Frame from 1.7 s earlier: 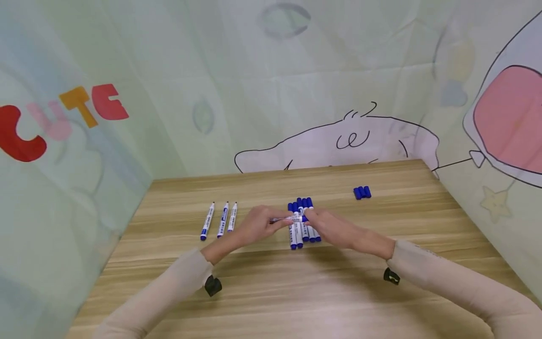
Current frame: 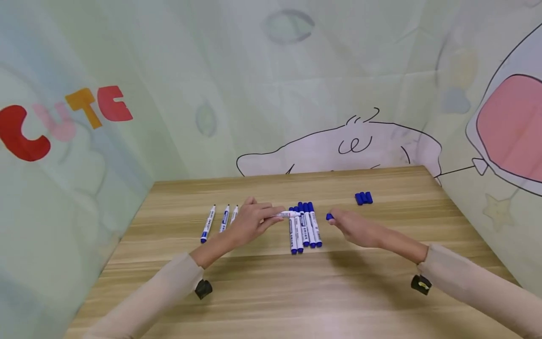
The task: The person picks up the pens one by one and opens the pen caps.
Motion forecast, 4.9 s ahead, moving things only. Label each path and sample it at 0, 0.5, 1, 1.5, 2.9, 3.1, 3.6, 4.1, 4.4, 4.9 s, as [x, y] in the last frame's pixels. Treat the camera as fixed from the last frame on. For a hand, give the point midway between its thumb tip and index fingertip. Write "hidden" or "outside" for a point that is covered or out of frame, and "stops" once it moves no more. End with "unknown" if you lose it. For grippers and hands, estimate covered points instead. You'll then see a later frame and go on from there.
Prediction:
white marker with blue end: [283, 215] [283, 218] [282, 220] [277, 217] [248, 221] [244, 222] [243, 222] [242, 220] [240, 214] hidden
blue marker cap: [329, 217] [327, 217] [329, 217] [337, 218] [345, 223] stops
left hand: [274, 214] [275, 217] [274, 218] [269, 216] [243, 216] [239, 221] [236, 226] [236, 222] [234, 221] [234, 213]
right hand: [318, 224] [318, 223] [319, 222] [321, 223] [329, 224] stops

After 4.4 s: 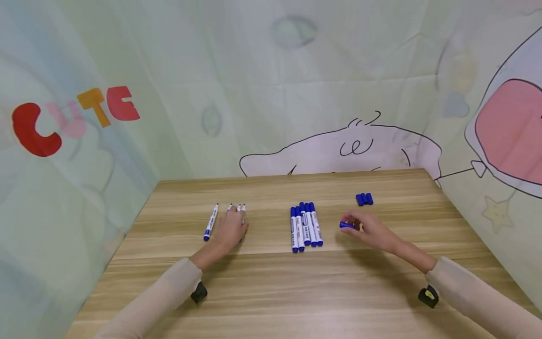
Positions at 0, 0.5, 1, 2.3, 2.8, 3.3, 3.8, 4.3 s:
blue marker cap: [346, 225] [347, 223] [348, 223] [354, 214] [359, 206] [376, 193] stops
left hand: [237, 220] [237, 212] [245, 210] [265, 221] [266, 221] stops
right hand: [329, 226] [330, 225] [332, 224] [341, 216] [348, 208] [363, 194] stops

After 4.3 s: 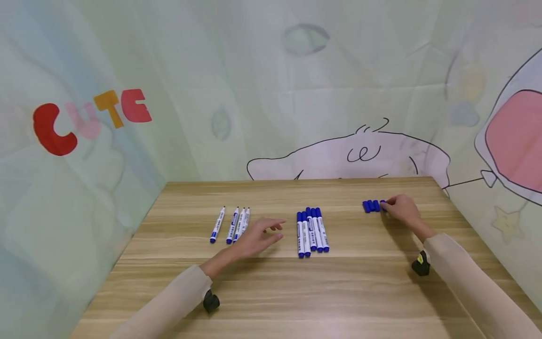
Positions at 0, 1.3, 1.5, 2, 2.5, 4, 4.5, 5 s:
white marker with blue end: [300, 239] [300, 239] [300, 239] [300, 239] [300, 239] [291, 237] [285, 227] [285, 223]
left hand: [275, 227] [278, 226] [280, 225] [280, 225] [286, 227] [284, 238] [275, 229] [277, 223]
right hand: [371, 204] [370, 203] [371, 204] [368, 209] [353, 215] [340, 218] stops

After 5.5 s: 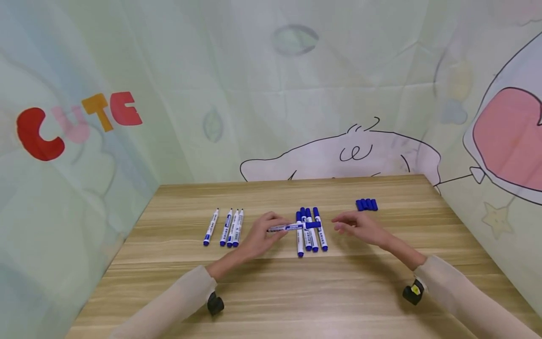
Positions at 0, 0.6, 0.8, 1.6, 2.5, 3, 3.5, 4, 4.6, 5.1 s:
blue marker cap: [313, 225] [319, 230] [320, 233] [319, 233] [317, 229] [316, 227] [335, 224] [324, 223] [324, 226] [324, 230]
left hand: [280, 227] [287, 230] [290, 231] [295, 234] [294, 229] [293, 227] [276, 219] [282, 223] [280, 221] [274, 226]
right hand: [324, 222] [308, 230] [307, 235] [305, 236] [304, 231] [305, 228] [321, 226] [313, 226] [310, 228] [311, 233]

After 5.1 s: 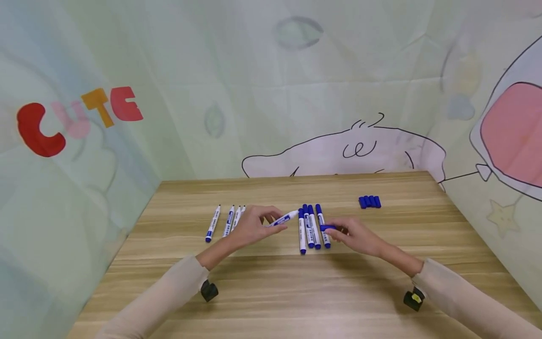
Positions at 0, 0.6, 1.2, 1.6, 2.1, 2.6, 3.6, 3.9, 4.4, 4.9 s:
white marker with blue end: [283, 219] [274, 211] [260, 215] [256, 218] [254, 220] [251, 223] [247, 224] [247, 226] [255, 216] [255, 216]
blue marker cap: [327, 228] [332, 225] [336, 226] [336, 228] [336, 230] [339, 230] [340, 229] [341, 228] [345, 224] [351, 214]
left hand: [276, 223] [269, 213] [256, 213] [250, 213] [246, 218] [244, 218] [240, 214] [242, 209] [252, 209] [262, 216]
right hand: [313, 231] [319, 227] [322, 228] [321, 230] [322, 231] [323, 232] [326, 231] [326, 231] [330, 226] [336, 216]

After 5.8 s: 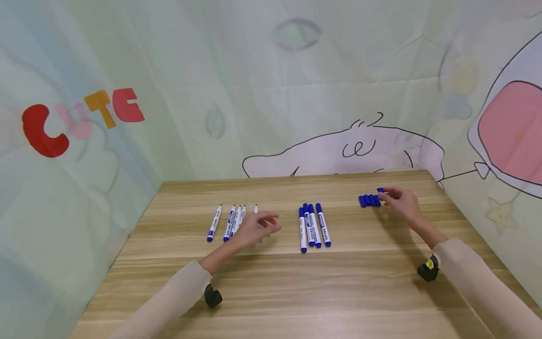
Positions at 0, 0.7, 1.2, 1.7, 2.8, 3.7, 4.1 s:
left hand: [270, 221] [274, 224] [276, 226] [278, 227] [283, 227] [294, 226] [293, 226]
right hand: [368, 192] [373, 196] [371, 197] [372, 197] [358, 199] [336, 213] [332, 215]

